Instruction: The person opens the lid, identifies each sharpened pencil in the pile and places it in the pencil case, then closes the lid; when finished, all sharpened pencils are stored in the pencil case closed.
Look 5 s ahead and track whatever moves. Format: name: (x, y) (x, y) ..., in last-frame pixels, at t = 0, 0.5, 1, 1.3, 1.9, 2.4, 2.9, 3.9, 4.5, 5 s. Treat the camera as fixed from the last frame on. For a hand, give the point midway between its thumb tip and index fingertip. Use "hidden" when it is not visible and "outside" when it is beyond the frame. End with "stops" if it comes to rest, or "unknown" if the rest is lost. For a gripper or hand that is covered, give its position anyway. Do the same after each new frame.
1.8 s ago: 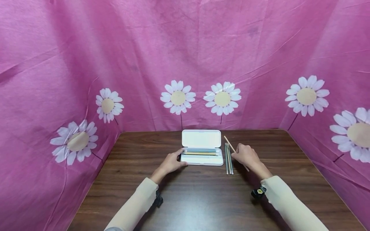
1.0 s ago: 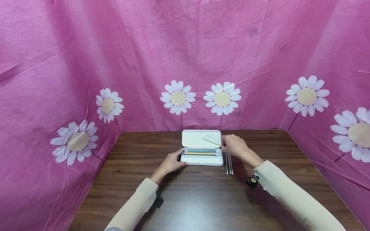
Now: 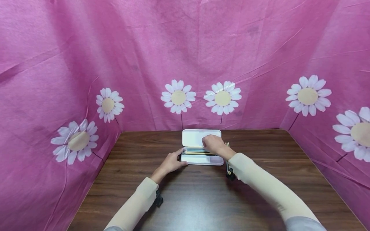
light blue pencil: (229, 146) (229, 146) (229, 146) (229, 146) (229, 146) (229, 146) (240, 157) (236, 150) (221, 142) (210, 143)
right hand: (210, 148) (208, 149) (209, 150) (212, 147) (231, 146) (236, 156) (243, 157) (239, 151) (226, 144) (215, 145)

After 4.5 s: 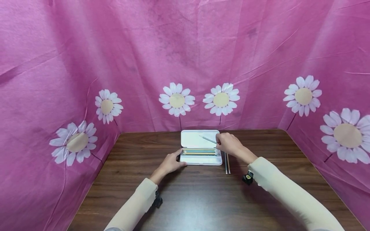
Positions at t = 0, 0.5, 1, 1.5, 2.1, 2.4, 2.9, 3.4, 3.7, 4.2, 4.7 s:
light blue pencil: (217, 143) (207, 144) (200, 149) stops
pale orange pencil: (228, 160) (228, 160) (228, 160) (228, 160) (228, 160) (228, 160) (228, 160) (228, 160) (233, 156) (234, 157) (232, 153)
right hand: (224, 146) (213, 146) (208, 150) (207, 151) (206, 149) (210, 146) (228, 143) (235, 157) (237, 159) (238, 160) (237, 157)

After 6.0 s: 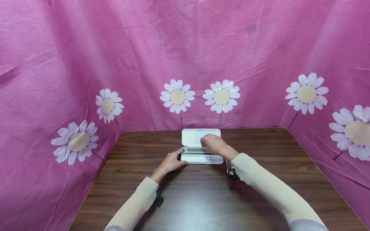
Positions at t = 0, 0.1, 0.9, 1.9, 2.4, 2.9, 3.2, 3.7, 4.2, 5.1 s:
teal green pencil: (227, 162) (227, 162) (227, 162) (227, 162) (227, 157) (229, 157) (230, 155) (229, 150) (216, 142) (199, 148)
right hand: (208, 149) (208, 149) (207, 151) (227, 148) (234, 157) (236, 158) (237, 157) (236, 151) (224, 146) (207, 151)

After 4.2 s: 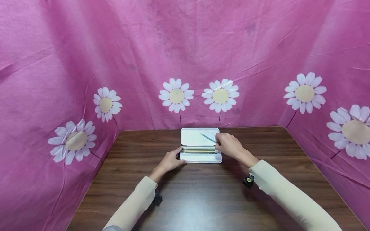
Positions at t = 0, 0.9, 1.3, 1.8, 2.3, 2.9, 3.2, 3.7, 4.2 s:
teal green pencil: (216, 142) (198, 147) (199, 148) (199, 148) (200, 148) (200, 148) (200, 148) hidden hidden
right hand: (223, 145) (206, 150) (206, 151) (208, 149) (217, 127) (212, 129) (212, 133) (208, 153) (210, 156)

